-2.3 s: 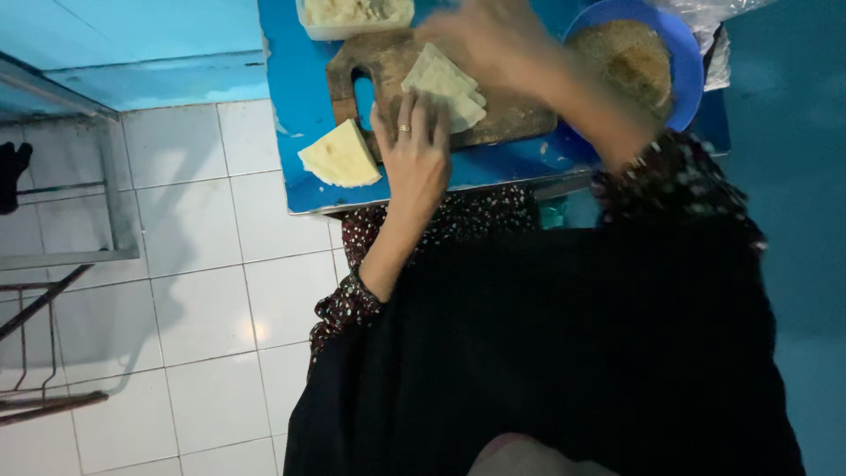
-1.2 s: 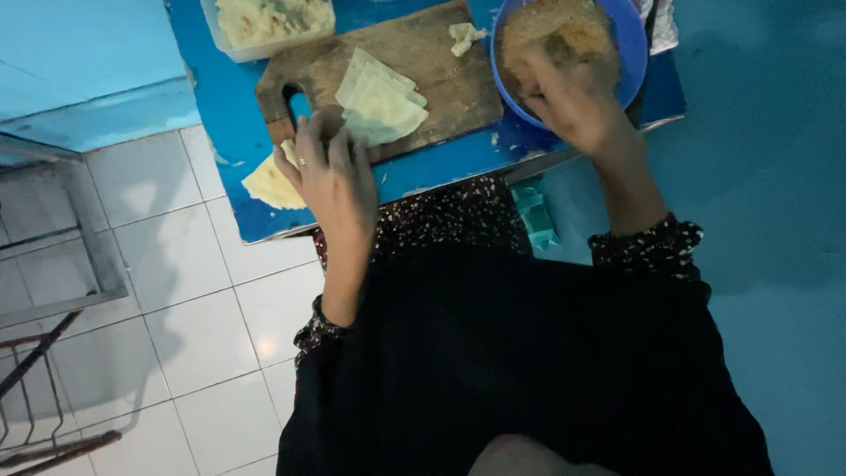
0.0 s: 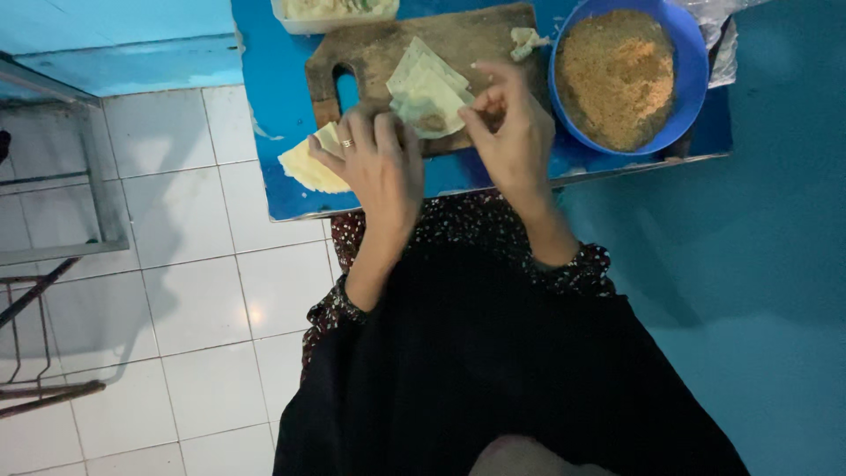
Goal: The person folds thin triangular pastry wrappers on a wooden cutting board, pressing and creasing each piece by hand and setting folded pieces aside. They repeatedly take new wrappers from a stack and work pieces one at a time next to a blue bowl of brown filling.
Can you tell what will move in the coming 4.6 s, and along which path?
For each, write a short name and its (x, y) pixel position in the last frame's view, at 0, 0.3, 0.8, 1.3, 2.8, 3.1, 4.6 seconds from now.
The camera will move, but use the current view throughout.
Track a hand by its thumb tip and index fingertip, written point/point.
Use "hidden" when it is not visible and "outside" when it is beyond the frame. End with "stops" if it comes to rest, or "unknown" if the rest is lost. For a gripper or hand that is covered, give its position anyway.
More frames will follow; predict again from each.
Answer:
thin triangular pastry wrapper: (431, 106) (421, 101) (399, 96) (402, 79) (403, 98) (406, 103) (388, 92)
left hand: (408, 126)/(397, 125) (409, 127)/(409, 107) (387, 134)/(390, 113) (383, 109)/(386, 95) (384, 108)/(379, 103) (384, 90)/(381, 67) (385, 100)/(360, 68)
right hand: (463, 111)/(483, 68) (446, 106)/(460, 70) (424, 125)/(414, 108) (409, 112)/(427, 97) (422, 112)/(421, 106) (423, 96)/(419, 85) unknown

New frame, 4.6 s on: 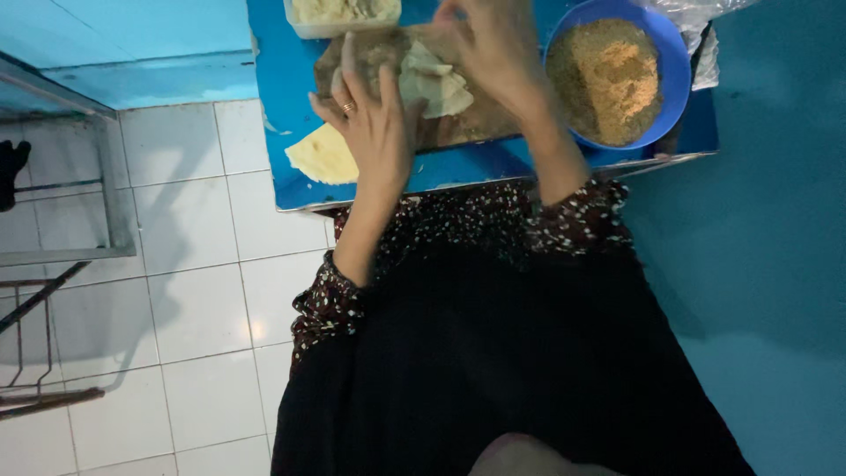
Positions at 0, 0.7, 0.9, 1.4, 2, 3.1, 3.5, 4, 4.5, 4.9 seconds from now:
thin triangular pastry wrapper: (412, 93) (430, 92) (433, 120) hidden hidden hidden hidden hidden hidden hidden
thin triangular pastry wrapper: (444, 90) (444, 90) (444, 90) (444, 90) (444, 90) (421, 60) (423, 59) (414, 58) (411, 54) (381, 60)
left hand: (411, 100)/(390, 68) (436, 104)/(423, 90) (428, 117)/(417, 103) (394, 101)/(379, 88) (407, 112)/(389, 97) (404, 99)/(395, 83) (417, 97)/(417, 70) (419, 103)/(413, 95) (421, 108)/(423, 91) (404, 119)/(403, 106)

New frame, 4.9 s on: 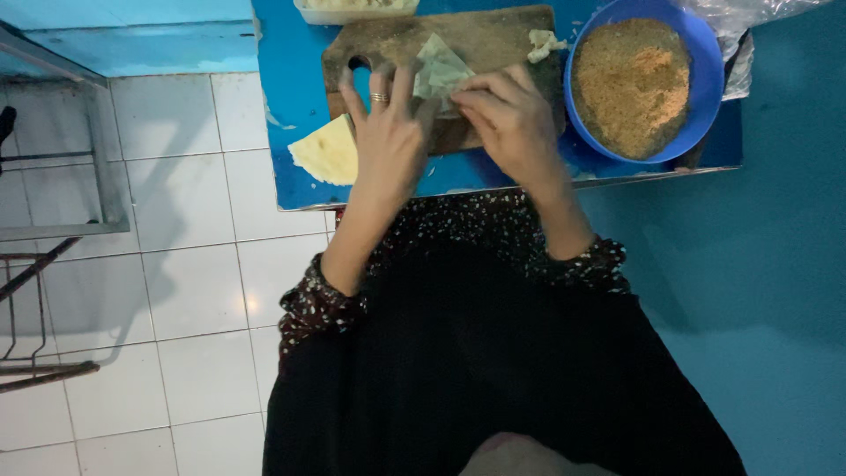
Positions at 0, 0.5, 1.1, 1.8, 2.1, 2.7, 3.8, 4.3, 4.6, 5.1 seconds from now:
thin triangular pastry wrapper: (440, 95) (437, 100) (438, 100) (442, 106) (443, 106) (444, 112) (448, 121) (441, 121) (435, 126) (446, 145)
left hand: (425, 116)/(425, 103) (432, 120)/(424, 112) (428, 118)/(423, 112) (435, 122)/(425, 111) (433, 126)/(425, 117) (436, 117)/(422, 94) (432, 129)/(431, 110) (435, 136)/(436, 113) (427, 140)/(429, 113) (437, 158)/(436, 128)
right hand: (463, 110)/(459, 92) (451, 117)/(455, 108) (453, 114)/(458, 102) (448, 122)/(452, 113) (456, 125)/(461, 108) (452, 121)/(459, 113) (445, 125)/(446, 110) (484, 98)/(485, 64) (456, 116)/(452, 97) (457, 139)/(453, 116)

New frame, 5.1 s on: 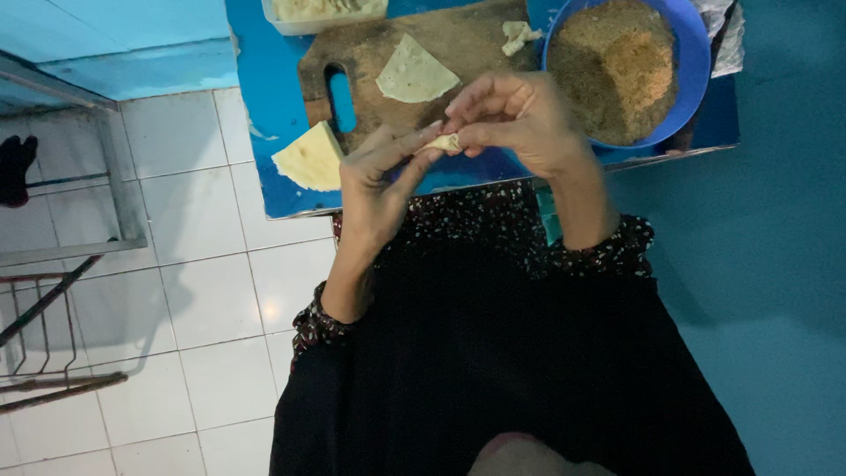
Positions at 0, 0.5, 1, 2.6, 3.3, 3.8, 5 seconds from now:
thin triangular pastry wrapper: (444, 143) (446, 138) (431, 130) (412, 134) (350, 122) (351, 117) hidden
left hand: (438, 158)/(434, 124) (442, 153)/(435, 124) (430, 143)/(425, 124) (405, 144)/(400, 127) (342, 128)/(326, 108) (343, 124)/(325, 103) (393, 61)/(376, 51)
right hand: (459, 135)/(453, 109) (449, 136)/(458, 105) (445, 119)/(454, 81) (494, 82)/(453, 76) unknown

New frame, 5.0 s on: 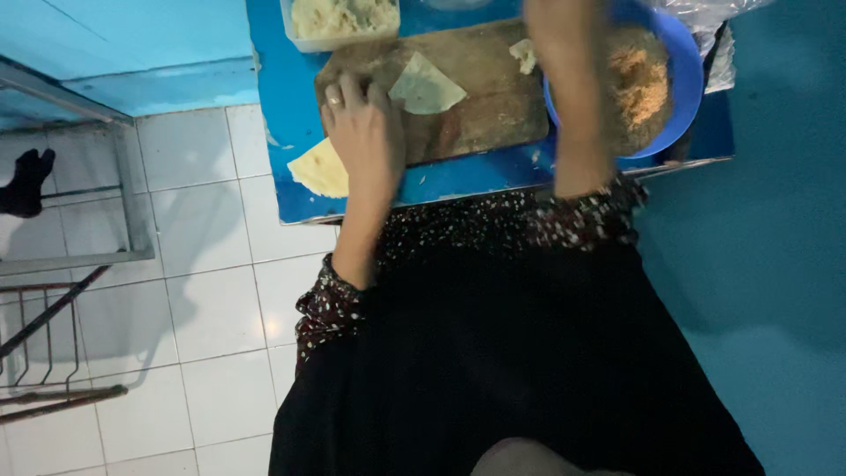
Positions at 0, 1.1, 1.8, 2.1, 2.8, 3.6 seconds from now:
left hand: (395, 98)/(380, 91) (395, 104)/(385, 97) (412, 98)/(413, 62) (417, 96)/(414, 62) (408, 90)/(409, 58) (405, 82)/(407, 64)

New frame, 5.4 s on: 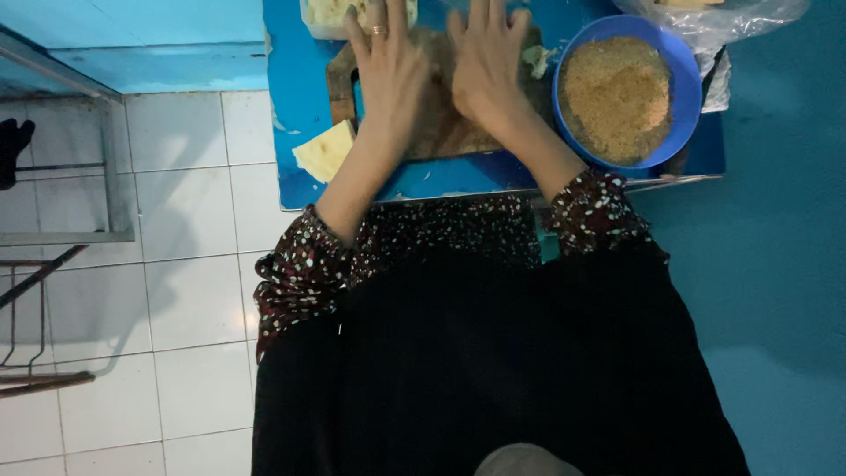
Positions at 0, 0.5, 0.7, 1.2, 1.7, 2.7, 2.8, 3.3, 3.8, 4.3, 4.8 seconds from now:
thin triangular pastry wrapper: hidden (429, 67) (446, 57) hidden hidden hidden hidden hidden hidden hidden hidden
stack of pale yellow pastry wrappers: (324, 152) (339, 157) (333, 156) (356, 150) (509, 92) (402, 102) (402, 109) (397, 127) (357, 135) (397, 145) (334, 142)
thin triangular pastry wrapper: hidden hidden hidden hidden hidden hidden hidden (459, 91) (420, 96) stops
thin triangular pastry wrapper: hidden hidden hidden hidden hidden hidden hidden hidden hidden (423, 145) (478, 65)
left hand: (418, 39)/(416, 18) (315, 127)/(300, 116) (340, 163)/(313, 135) (350, 153)/(338, 119) (320, 130)/(310, 114) (386, 139)/(401, 125) (392, 135)/(404, 126) (380, 136)/(389, 131) (344, 147)/(353, 142) (393, 149)/(403, 154) (307, 149)/(318, 149)
right hand: (465, 58)/(458, 27) (437, 62)/(434, 54) (460, 53)/(458, 38) (362, 152)/(346, 80) (505, 98)/(511, 51) (422, 137)/(428, 125) (426, 133)/(428, 122) (490, 94)/(489, 90) (432, 126)/(428, 93) (429, 137)/(431, 127) (473, 88)/(474, 79)

